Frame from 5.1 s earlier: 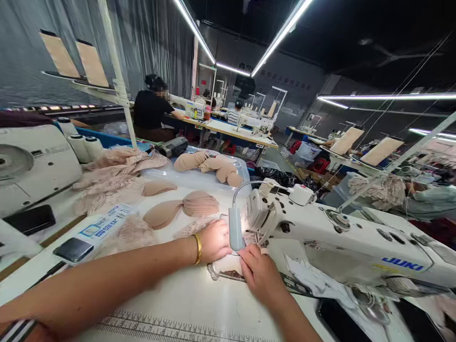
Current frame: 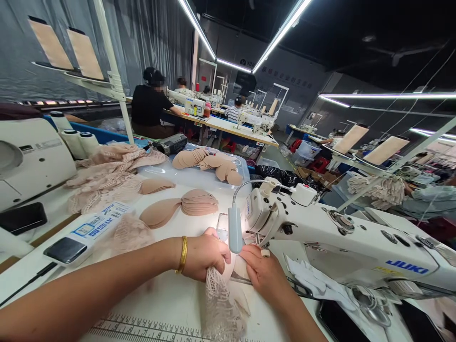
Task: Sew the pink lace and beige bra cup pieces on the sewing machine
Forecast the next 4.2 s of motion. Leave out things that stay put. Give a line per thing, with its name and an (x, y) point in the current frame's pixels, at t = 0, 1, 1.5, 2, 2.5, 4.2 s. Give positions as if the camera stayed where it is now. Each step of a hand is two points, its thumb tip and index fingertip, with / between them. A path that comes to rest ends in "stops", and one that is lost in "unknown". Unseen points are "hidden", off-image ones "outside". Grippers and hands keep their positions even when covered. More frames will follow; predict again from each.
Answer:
beige bra cup with pink lace: (224, 285) (229, 273) (234, 268) (237, 262) (226, 257) (233, 257)
right hand: (252, 263)/(236, 257) (247, 275)/(238, 283) (255, 260)/(244, 257) (256, 256)/(245, 249) (248, 262)/(233, 260) (251, 257)/(238, 241)

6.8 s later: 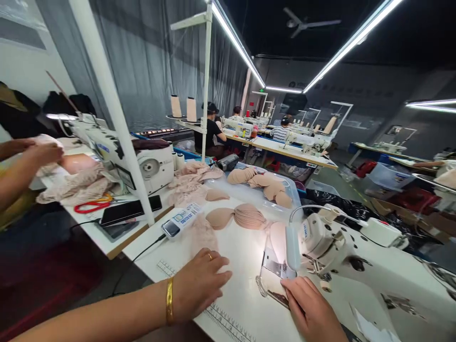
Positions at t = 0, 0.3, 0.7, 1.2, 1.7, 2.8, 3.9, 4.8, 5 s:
pink lace piece: (202, 237) (220, 278) (225, 299) (228, 292) (235, 279) (264, 262) (250, 242) (259, 230) (259, 230)
beige bra cup: (249, 216) (249, 216) (249, 216) (249, 216) (251, 214) (265, 257) (260, 255) (267, 247) (267, 248)
left hand: (222, 296)/(230, 281) (208, 325)/(205, 323) (215, 287)/(223, 257) (238, 243)/(236, 246) (256, 205)/(252, 204) (251, 256)/(252, 260) (266, 269)/(262, 275) (282, 265)/(286, 274) (282, 265)/(289, 272)
right hand: (290, 291)/(281, 285) (266, 305)/(254, 295) (237, 262)/(234, 251) (252, 276)/(258, 282) (264, 261)/(264, 272) (281, 288)/(272, 278) (290, 285)/(277, 274) (295, 279)/(287, 280) (295, 280)/(287, 282)

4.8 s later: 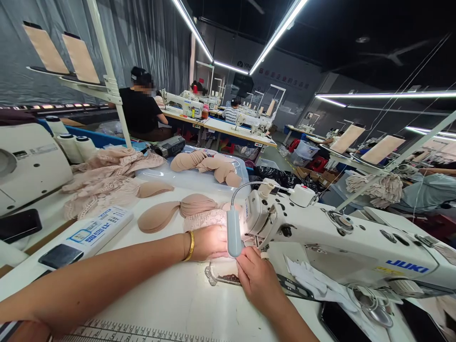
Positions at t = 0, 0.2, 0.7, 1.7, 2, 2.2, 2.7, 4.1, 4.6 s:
pink lace piece: (207, 223) (207, 223) (207, 222) (172, 301) (174, 296) (175, 294) (188, 275) (243, 316) (234, 301)
beige bra cup: (217, 237) (218, 239) (219, 252) (183, 334) (185, 335) (187, 334) (201, 308) (237, 279) (234, 274)
left hand: (229, 254)/(234, 261) (230, 254)/(237, 258) (222, 243)/(225, 246) (175, 290)/(184, 279) (184, 299)/(196, 281) (188, 295)/(201, 279) (199, 294)/(211, 280) (225, 301)/(230, 303) (220, 271)/(222, 276)
right hand: (243, 262)/(236, 266) (243, 263)/(236, 267) (241, 263)/(232, 263) (212, 317)/(228, 276) (212, 316)/(226, 276) (212, 314)/(228, 275) (222, 322)/(238, 274) (251, 264)/(235, 260) (253, 264)/(238, 259)

